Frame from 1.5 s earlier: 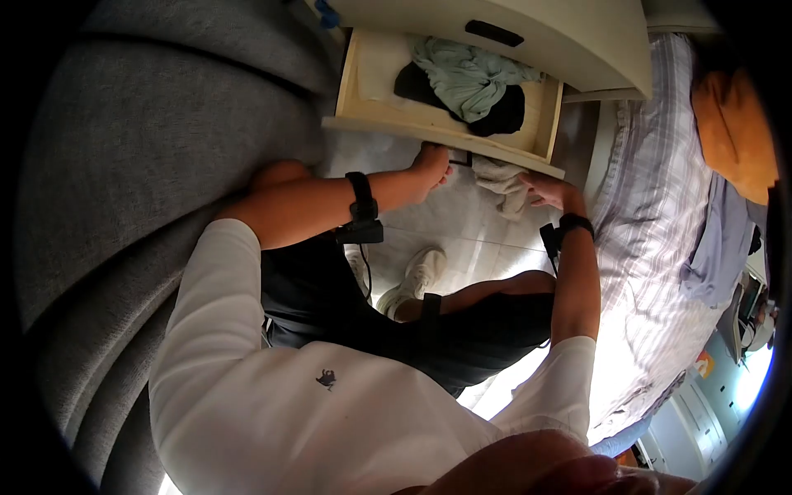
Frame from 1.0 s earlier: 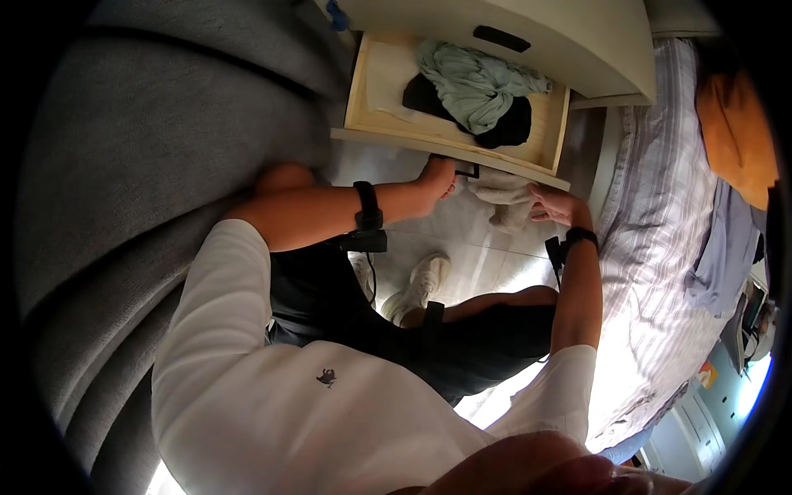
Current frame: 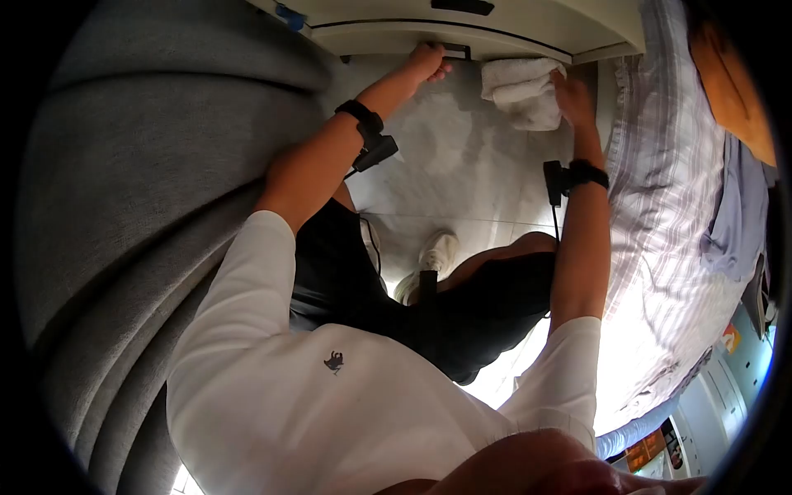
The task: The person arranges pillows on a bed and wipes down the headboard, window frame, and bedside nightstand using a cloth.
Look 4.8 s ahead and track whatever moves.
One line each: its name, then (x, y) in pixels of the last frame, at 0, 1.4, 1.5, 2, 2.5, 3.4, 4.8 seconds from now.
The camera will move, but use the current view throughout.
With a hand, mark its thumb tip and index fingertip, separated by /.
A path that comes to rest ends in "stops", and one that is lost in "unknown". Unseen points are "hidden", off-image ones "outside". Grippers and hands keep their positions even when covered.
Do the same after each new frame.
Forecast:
light grey cleaning cloth: (522, 89) (472, 76) (446, 71) (468, 70) (489, 33) (378, 34) (421, 48)
cream nightstand drawer with black handle: (452, 45) (492, 24) stops
left hand: (441, 49)/(442, 57) (442, 83)/(451, 68) (433, 77)/(440, 64) (427, 62)/(422, 49) (457, 48)/(465, 37) (355, 11)/(363, 12) outside
right hand: (547, 66)/(547, 76) (504, 77)/(522, 45) (500, 76)/(516, 45) (506, 72)/(510, 50) (524, 47)/(535, 34) (549, 62)/(566, 41) (423, 42)/(422, 50)

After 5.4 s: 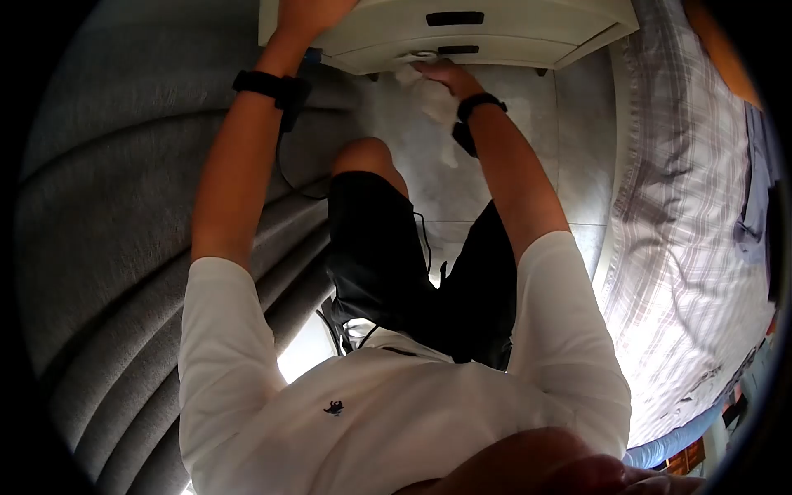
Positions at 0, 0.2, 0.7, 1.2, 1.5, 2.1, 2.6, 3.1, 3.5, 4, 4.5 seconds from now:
light grey cleaning cloth: (428, 89) (439, 89) (468, 88) (498, 89) (492, 82) (539, 78) (534, 74) (601, 73) outside outside outside
right hand: (415, 63)/(426, 74) (439, 81)/(439, 73) unknown

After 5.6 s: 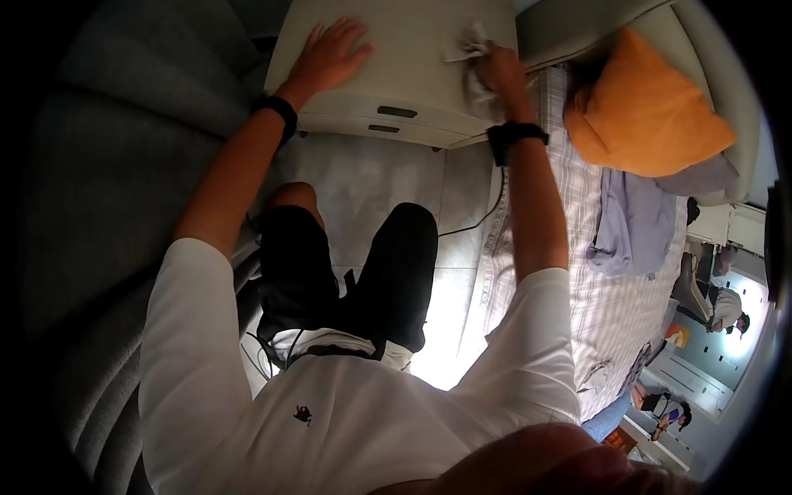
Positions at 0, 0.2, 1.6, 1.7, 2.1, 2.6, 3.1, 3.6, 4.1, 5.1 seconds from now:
light grey cleaning cloth: (474, 64) (379, 66) (465, 23) (459, 30) (438, 68) (455, 30) (462, 40) (457, 32) (459, 35) (436, 45)
right hand: (477, 58)/(482, 43) (382, 70)/(383, 51) (462, 17)/(466, 3) (460, 25)/(467, 10) (441, 78)/(454, 61) (447, 36)/(463, 21) (456, 49)/(465, 32) (452, 46)/(461, 16) (446, 37)/(467, 20) (386, 63)/(389, 38)

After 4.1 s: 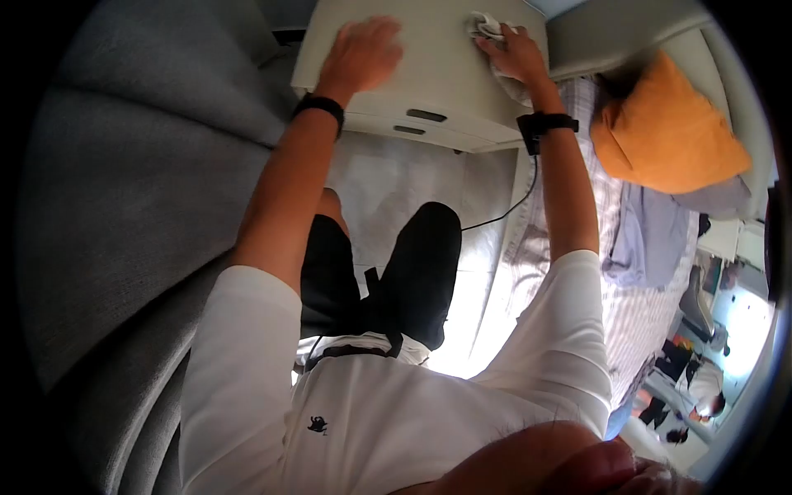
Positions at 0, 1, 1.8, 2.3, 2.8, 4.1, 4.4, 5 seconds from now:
light grey cleaning cloth: (491, 40) (471, 51) (533, 100) (475, 316) (588, 405) hidden hidden hidden
left hand: (396, 46)/(395, 24) (400, 48)/(400, 25) (391, 50)/(391, 27) (350, 207)/(350, 172) (490, 440)/(523, 356) unknown
right hand: (479, 42)/(500, 24) (420, 66)/(423, 40) (498, 61)/(506, 65) (485, 307)/(482, 282) (584, 425)/(591, 400) unknown

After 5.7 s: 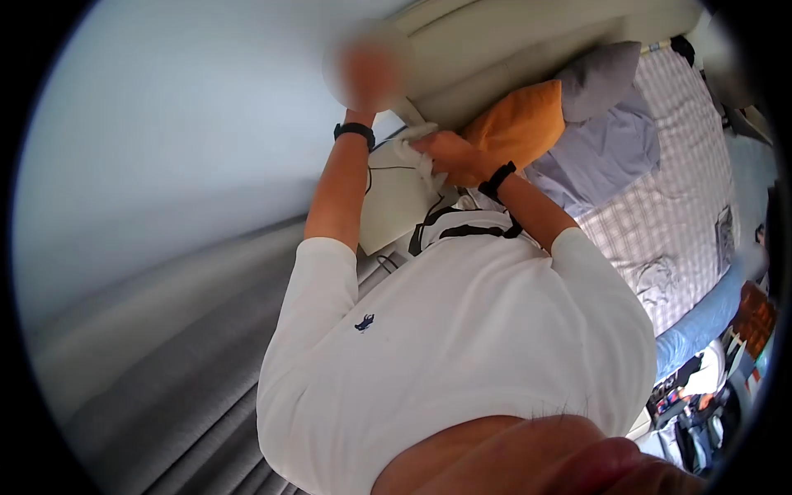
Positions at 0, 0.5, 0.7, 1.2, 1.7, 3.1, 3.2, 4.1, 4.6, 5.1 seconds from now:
light grey cleaning cloth: (418, 151) (488, 34) (446, 58) (575, 5) (459, 39) (492, 26) (472, 37) (403, 136) (353, 61) (374, 79)
left hand: (386, 58)/(384, 58) (379, 63)/(377, 62) (378, 60)/(376, 57) (377, 65)/(377, 64) (377, 63)/(377, 60) (377, 73)/(368, 47) (385, 85)/(377, 47) (402, 147)/(405, 145) (383, 92)/(356, 65) (401, 112)/(358, 94)
right hand: (431, 156)/(414, 142) (522, 13)/(520, 5) (431, 67)/(434, 43) (572, 4)/outside (456, 46)/(439, 28) (484, 23)/outside (471, 33)/(468, 4) (408, 140)/(403, 123) (363, 84)/(364, 50) (382, 98)/(370, 75)

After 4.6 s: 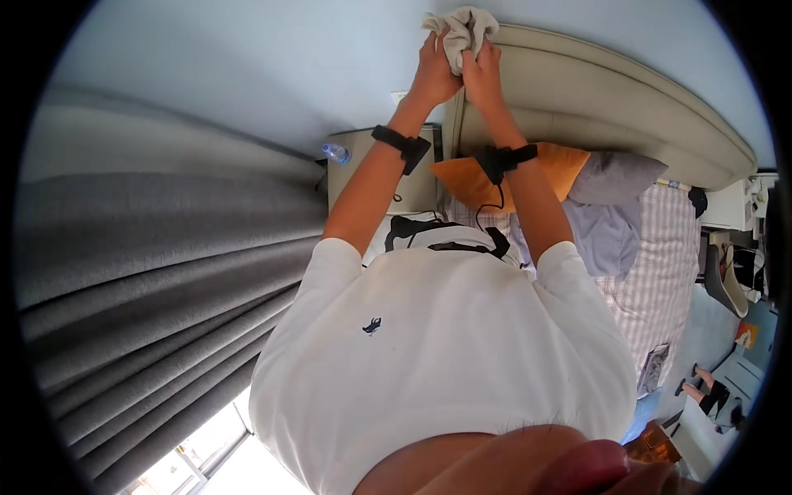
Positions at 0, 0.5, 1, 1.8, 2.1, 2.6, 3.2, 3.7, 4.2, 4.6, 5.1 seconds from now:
light grey cleaning cloth: (462, 31) (467, 54) (457, 31) (395, 212) (356, 262) (320, 314) (291, 396) (283, 429) (221, 401) (209, 362) (218, 386)
left hand: (464, 70)/(461, 35) (469, 92)/(449, 55) (466, 76)/(455, 42) (394, 220)/(392, 189) (378, 302)/(384, 273) (350, 345)/(338, 309) (286, 407)/(286, 412) (279, 442)/(275, 423) (234, 415)/(230, 412) (228, 380)/(221, 379) (238, 397)/(227, 394)
right hand: (457, 52)/(476, 29) (460, 73)/(466, 50) (461, 65)/(473, 59) (391, 233)/(394, 223) (346, 285)/(350, 268) (327, 317)/(312, 298) (305, 389)/(283, 371) (296, 427)/(283, 415) (212, 391)/(209, 381) (195, 350)/(194, 339) (215, 385)/(210, 378)

